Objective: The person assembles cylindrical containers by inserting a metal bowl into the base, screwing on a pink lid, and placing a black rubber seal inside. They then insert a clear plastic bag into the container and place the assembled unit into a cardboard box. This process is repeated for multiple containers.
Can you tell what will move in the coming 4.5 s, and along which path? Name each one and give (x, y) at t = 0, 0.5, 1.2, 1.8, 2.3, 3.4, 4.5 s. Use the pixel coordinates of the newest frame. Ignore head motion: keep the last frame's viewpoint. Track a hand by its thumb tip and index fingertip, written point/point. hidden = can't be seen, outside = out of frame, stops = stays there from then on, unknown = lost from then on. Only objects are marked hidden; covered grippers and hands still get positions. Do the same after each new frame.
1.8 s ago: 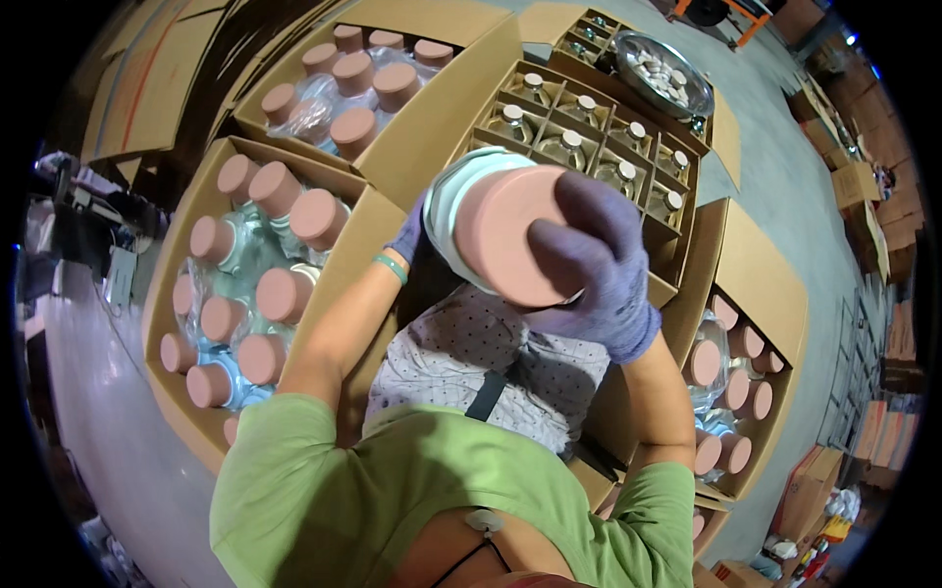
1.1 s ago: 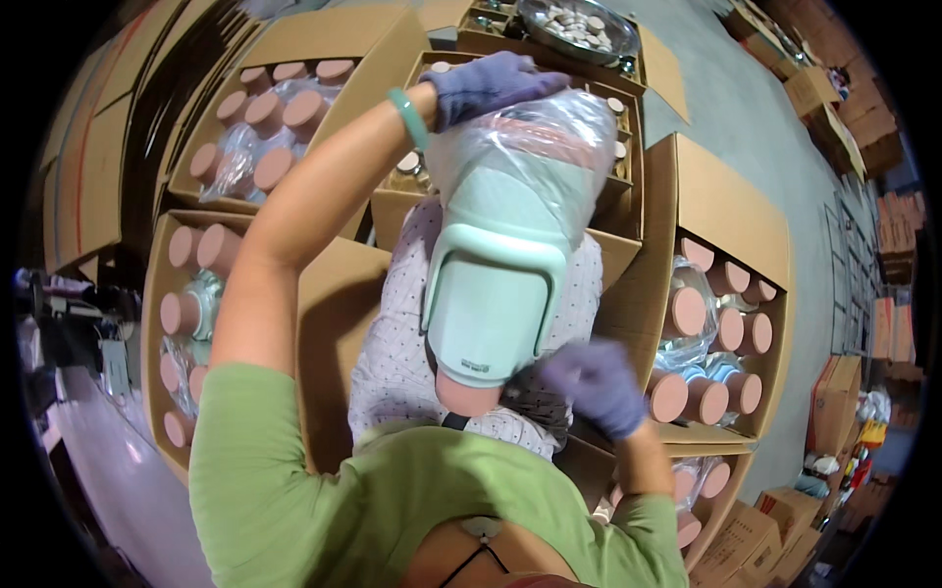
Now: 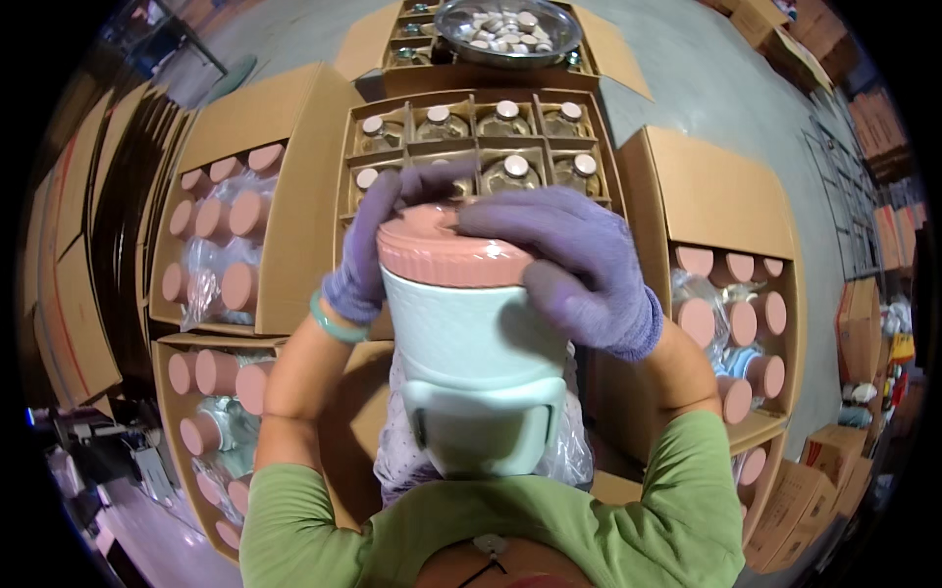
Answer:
pink ribbed screw lid: (456, 245) (499, 234) (487, 158) (457, 211) hidden hidden (500, 49)
silver glass thermos liner: (578, 175) (578, 175) (578, 175) (581, 181) (693, 114) hidden (490, 255)
left hand: (400, 177)/(453, 163) (409, 281)/(409, 155) (439, 146)/(447, 75) (438, 171)/(420, 139) (451, 81)/(491, 88) (437, 171)/(450, 154) (482, 87)/(480, 17)
right hand: (532, 283)/(499, 210) (569, 187)/(539, 152) (555, 121)/(497, 116) (574, 188)/(585, 160) (530, 170)/(520, 88) (441, 250)/(418, 220) (557, 31)/outside

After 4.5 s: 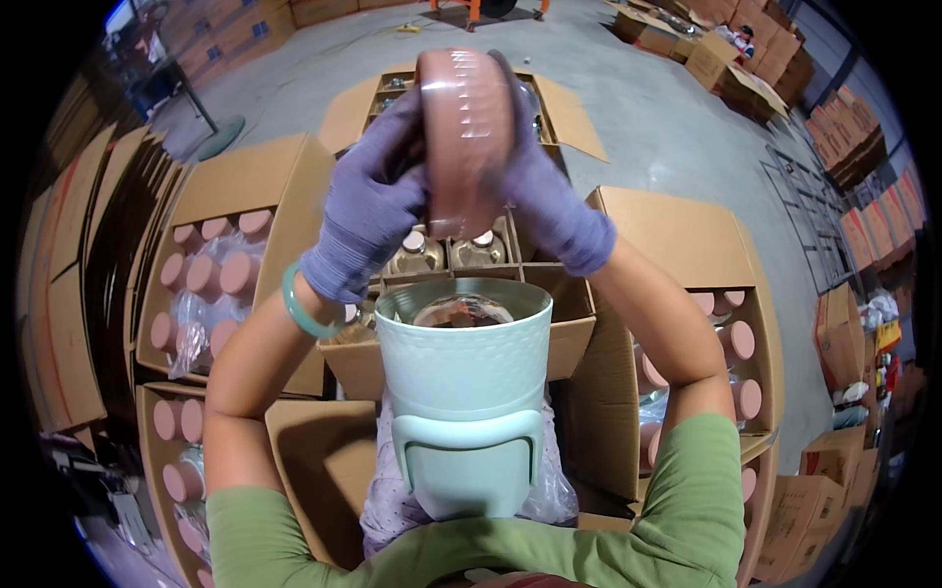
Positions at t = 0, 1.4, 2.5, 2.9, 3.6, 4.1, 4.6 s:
mint green thermos shell with pink cap: (465, 404) (475, 420) (505, 401) (498, 404) (496, 412) (495, 407) (510, 452)
pink ribbed screw lid: (465, 143) (473, 307) (543, 272) (504, 272) (522, 293) (497, 310) (536, 383)
left hand: (451, 175)/(449, 112) (402, 291)/(441, 284) (432, 254)/(483, 237) (420, 255)/(457, 248) (373, 276)/(493, 230) (418, 264)/(459, 261) (429, 333)/(462, 362)
right hand: (506, 129)/(462, 82) (509, 293)/(468, 272) (575, 246)/(555, 210) (561, 262)/(537, 238) (560, 246)/(530, 234) (503, 299)/(476, 286) (524, 348)/(522, 324)

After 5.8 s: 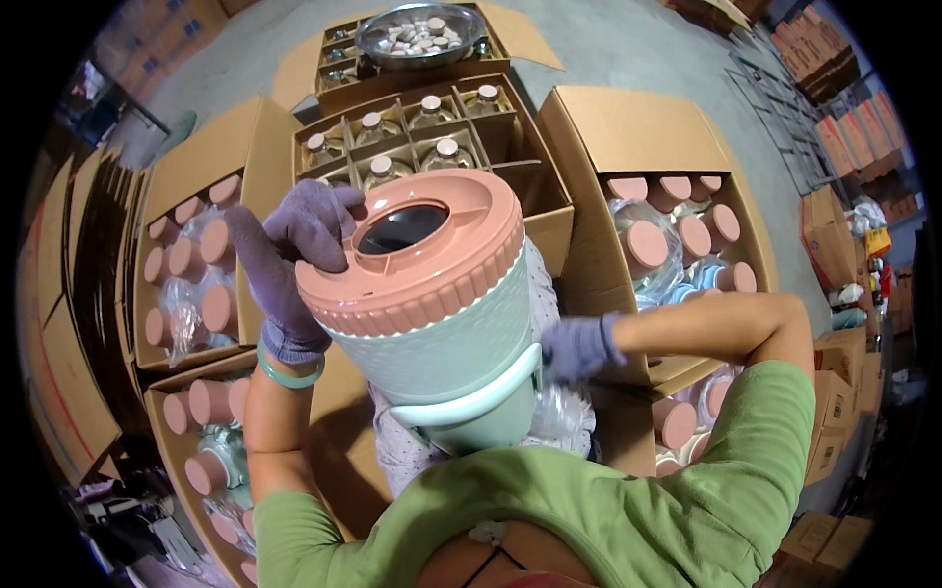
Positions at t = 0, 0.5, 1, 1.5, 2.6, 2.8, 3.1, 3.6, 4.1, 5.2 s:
mint green thermos shell with pink cap: (449, 353) (485, 293) (485, 293) (485, 293) (485, 293) (471, 301) (450, 299) (399, 430) (542, 299) (593, 261)
pink ribbed screw lid: (412, 247) (476, 164) (476, 164) (476, 164) (476, 164) (462, 158) hidden hidden hidden hidden
clear plastic bag: (561, 412) (500, 107) (454, 126) (450, 188) (477, 240) (461, 250) (444, 249) (492, 329) (529, 288) (696, 283)
left hand: (224, 214)/(323, 268) (424, 106)/(438, 113) (410, 156)/(398, 142) (361, 346)/(364, 316) (417, 395)/(411, 388) (455, 440)/(441, 397) (445, 433)/(397, 386) (230, 411)/(174, 333) (589, 264)/(649, 147) (626, 217)/(672, 137)
right hand: (540, 361)/(547, 347) (462, 40)/(458, 46) (512, 142)/(509, 136) (557, 291)/(553, 278) (557, 345)/(558, 334) (539, 368)/(542, 354) (490, 352)/(498, 338) (456, 344)/(422, 260) (548, 290)/(548, 251) (750, 256)/(771, 214)

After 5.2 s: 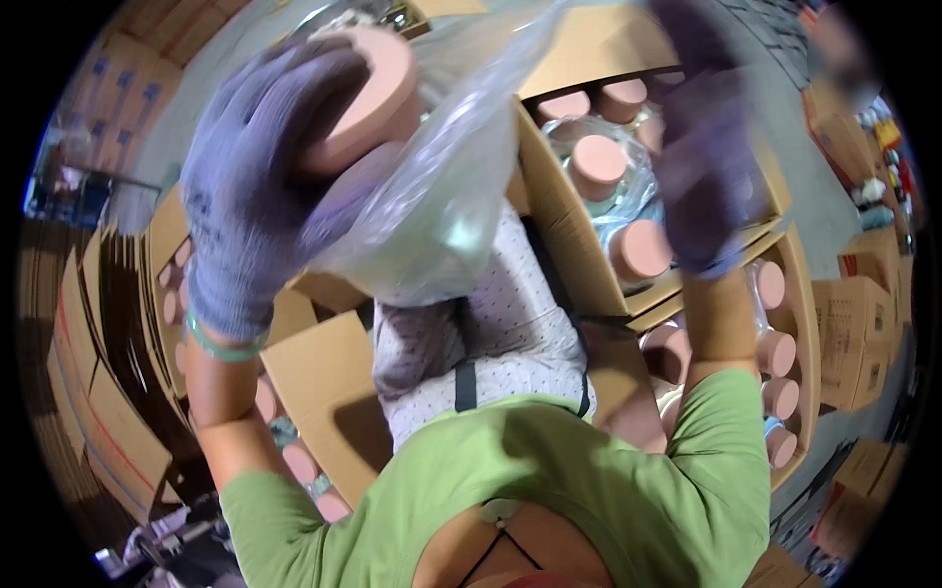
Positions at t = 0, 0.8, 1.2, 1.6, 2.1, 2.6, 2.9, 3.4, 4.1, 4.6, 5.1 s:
mint green thermos shell with pink cap: (405, 198) (750, 273) (798, 334) (796, 330) (790, 295) (687, 136) (656, 153) (657, 148) (660, 139) stops
clear plastic bag: (434, 184) (762, 272) (797, 338) (801, 336) (801, 305) (688, 144) (654, 155) hidden hidden hidden hidden
cream thermos shell with pink cap: (650, 142) (650, 142) (650, 142) (632, 144) (669, 67) (430, 28) (335, 110) (268, 181) (317, 273) (361, 252) (355, 286)
clear plastic bag: hidden hidden hidden hidden (667, 122) (504, 79) (410, 150) (265, 238) (363, 289) (298, 158) (282, 196)
left hand: (368, 152)/(352, 62) (654, 125)/(666, 112) (692, 201)/(698, 196) (661, 196)/(660, 192) (700, 79)/(713, 79) (486, 12)/(512, 9) (378, 99)/(388, 87) (451, 273)/(471, 251) (313, 260)/(329, 237) (247, 133)/(268, 129) (191, 134)/(237, 130)
right hand: (621, 124)/(638, 64) (773, 309)/(786, 286) (805, 395)/(819, 388) (805, 405)/(818, 395) (808, 371)/(819, 346) (684, 174)/(699, 167) (648, 194)/(664, 190) (295, 155)/(219, 52) (309, 385)/(173, 281) (524, 369)/(502, 377) (315, 149)/(302, 146)

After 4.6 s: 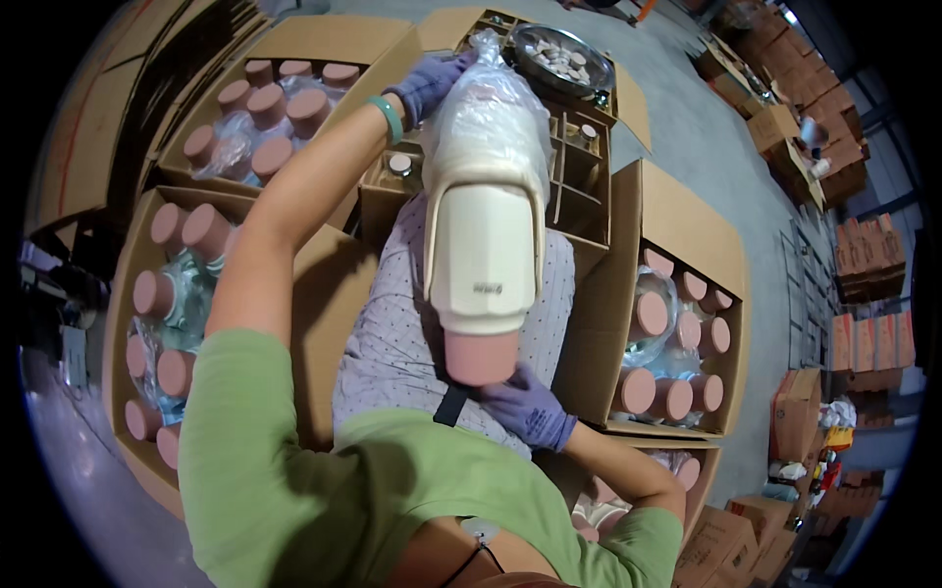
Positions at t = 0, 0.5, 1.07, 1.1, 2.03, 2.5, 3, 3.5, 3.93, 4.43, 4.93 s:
cream thermos shell with pink cap: (484, 228) (493, 251) (470, 261) (472, 262) (502, 242) stops
pink ribbed screw lid: hidden (548, 125) (550, 133) (551, 134) (555, 147) (531, 139) (535, 165) (534, 173) (532, 180) (531, 186) (569, 61)
clear plastic bag: (487, 118) (509, 141) (524, 359) (528, 377) stops
silver glass thermos liner: (445, 184) (445, 184) (445, 184) (445, 184) (445, 184) (445, 184) (448, 167) (539, 86) (527, 110) (521, 160) (526, 157)
left hand: (478, 61)/(484, 74) (533, 34)/(538, 71) (550, 130)/(528, 126) (555, 132)/(535, 128) (507, 139)/(547, 80) (502, 132)/(494, 126) (475, 131)/(461, 112) (584, 80)/(581, 21) (508, 126)/(502, 59) (500, 88)/(518, 144) (547, 86)/(556, 65)
right hand: (504, 409)/(488, 404) (543, 139)/(527, 123) (547, 368)/(529, 347) (560, 336)/(544, 313) (603, 156)/(582, 141) (565, 130)/(566, 120) (538, 174)/(551, 157) (614, 74)/(561, 62) (602, 140)/(550, 136) (559, 201)/(552, 207) (561, 71)/(588, 63)

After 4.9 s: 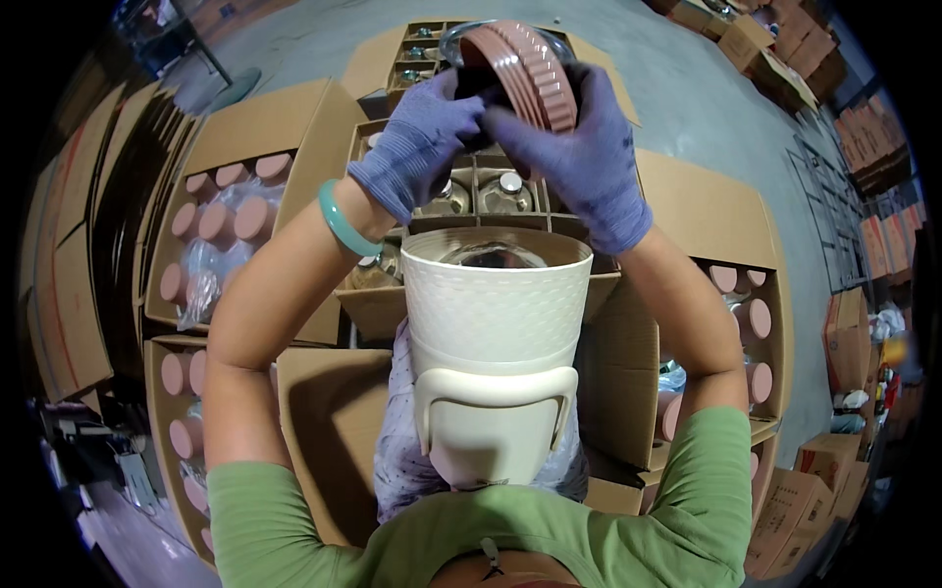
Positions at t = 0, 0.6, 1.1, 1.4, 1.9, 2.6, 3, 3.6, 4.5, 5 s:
pink ribbed screw lid: (518, 81) (506, 78) (488, 194) (497, 227) (508, 253) (490, 241) (548, 231) (510, 240) (484, 250) (481, 238)
left hand: (500, 125)/(505, 87) (469, 104)/(448, 22) (379, 136)/(445, 135) (398, 177)/(469, 189) (450, 228)/(472, 218) (431, 192)/(474, 192) (489, 206)/(524, 182) (474, 202)/(507, 178) (438, 179)/(476, 168) (425, 57)/(470, 62)
right hand: (506, 112)/(546, 75) (592, 41)/(504, 35) (548, 242)/(492, 160) (549, 265)/(493, 201) (580, 257)/(507, 221) (579, 192)/(509, 206) (638, 187)/(577, 166) (617, 186)/(537, 186) (591, 194)/(521, 178) (628, 197)/(610, 164)

